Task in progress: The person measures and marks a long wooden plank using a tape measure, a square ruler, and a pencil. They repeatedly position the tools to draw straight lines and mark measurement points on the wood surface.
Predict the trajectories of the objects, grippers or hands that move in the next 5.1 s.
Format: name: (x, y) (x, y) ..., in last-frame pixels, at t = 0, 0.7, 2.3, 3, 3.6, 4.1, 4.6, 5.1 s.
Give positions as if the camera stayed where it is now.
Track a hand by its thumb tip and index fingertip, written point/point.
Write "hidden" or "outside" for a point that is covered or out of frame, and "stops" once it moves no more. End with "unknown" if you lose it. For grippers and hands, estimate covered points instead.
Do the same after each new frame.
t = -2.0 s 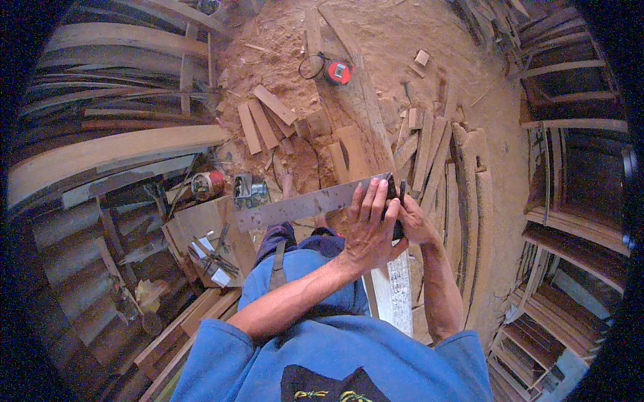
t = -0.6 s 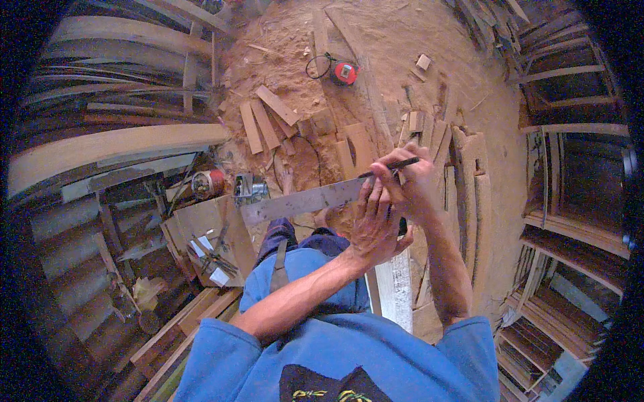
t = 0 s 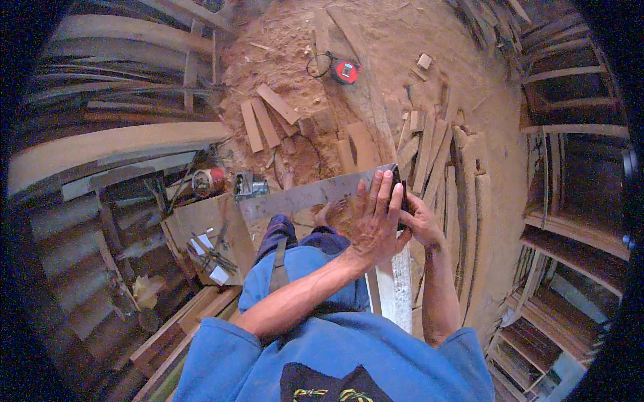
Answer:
metal try square with black handle: (324, 192) (326, 191) (313, 175) (313, 162) (314, 163) (305, 167) (311, 170) (443, 197)
black pencil: (404, 191) (405, 189) (404, 180) (393, 151) (382, 122) (374, 125) hidden hidden
left hand: (408, 224)/(399, 184) (407, 225)/(398, 185) (403, 206)/(392, 162) (400, 201)/(391, 156) (406, 198)/(389, 156) (406, 198)/(392, 157) (409, 203)/(395, 161) (376, 215)/(350, 172)
right hand: (393, 209)/(389, 191) (393, 209)/(387, 191) (393, 190)/(387, 176) (391, 186)/(382, 172) (386, 120)/(384, 123) (377, 111)/(385, 115) (390, 157)/(384, 153) (426, 190)/(430, 184)

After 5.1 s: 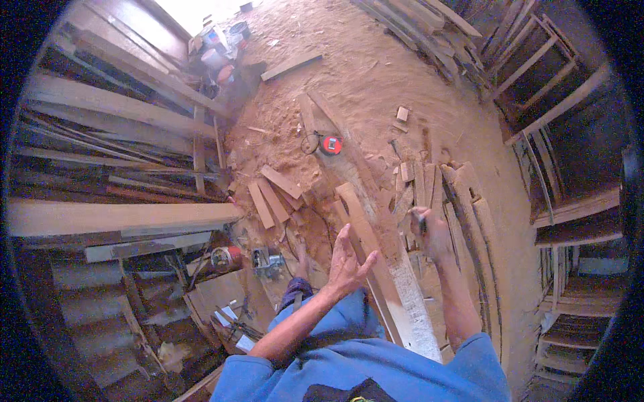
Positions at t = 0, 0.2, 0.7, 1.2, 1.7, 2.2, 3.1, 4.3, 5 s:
metal try square with black handle: (415, 219) (381, 221) (370, 218) (408, 243) stops
long pale wooden plank: (376, 266) (373, 264) (380, 283) (382, 296) (392, 307) (420, 295) (414, 308) (417, 304) (432, 376)
left hand: (376, 254)/(347, 224) (375, 253)/(345, 223) (383, 303)/(407, 289) (378, 303)/(388, 297) (380, 310)/(394, 305) (395, 323)/(429, 307) (391, 295)/(416, 289) (397, 299)/(418, 292) (394, 336)/(427, 322)
right hand: (415, 224)/(416, 218) (403, 240)/(403, 234) (396, 252)/(394, 239) (406, 369)/(415, 346) (403, 398)/(426, 381) (413, 397)/(439, 385) (422, 377)/(438, 369) (426, 375)/(439, 370) outside

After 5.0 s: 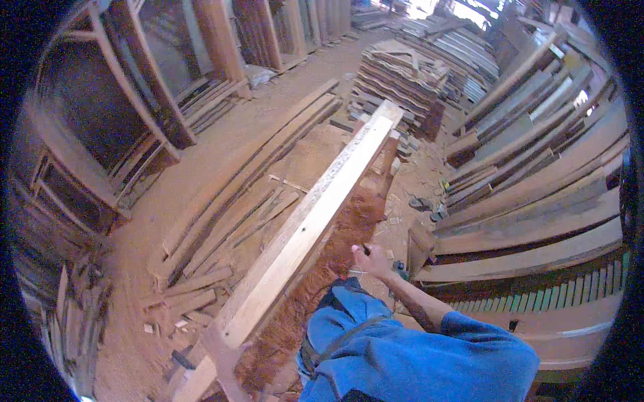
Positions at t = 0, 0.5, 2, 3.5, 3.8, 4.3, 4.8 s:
black pencil: (366, 250) (388, 165) (373, 158) (383, 133) (381, 136) (366, 169) (369, 169)
long pale wooden plank: (277, 263) (344, 180) (353, 161) (363, 152) (361, 154) (349, 166) (346, 169)
left hand: (245, 344)/(214, 327) (340, 199)/(317, 185) (346, 151)/(343, 166) (367, 164)/(353, 149) (367, 164)/(354, 149) (369, 144)/(356, 152) (352, 142)/(341, 154)
right hand: (352, 248)/(357, 255) (378, 162)/(378, 163) (373, 155)/(372, 158) (381, 131)/(383, 140) (380, 134)/(381, 141) (365, 167)/(363, 171) (367, 164)/(364, 169)

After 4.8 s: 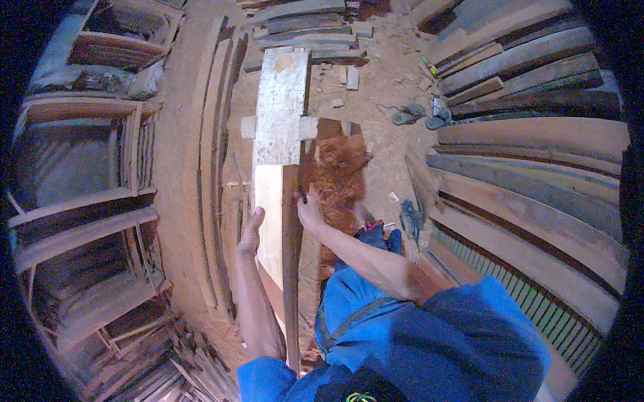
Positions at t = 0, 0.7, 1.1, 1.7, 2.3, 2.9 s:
black pencil: (303, 196) (306, 196) (295, 206) (288, 210) (285, 212) (297, 208)
left hand: (252, 203)/(257, 204) (261, 207)/(265, 205) (264, 206)/(270, 203) (262, 202)/(263, 198) (262, 203)/(263, 202) (265, 200)/(269, 203)
right hand: (295, 195)/(296, 198) (299, 199)/(301, 198) (287, 203)/(293, 203) (278, 212)/(290, 199) stops

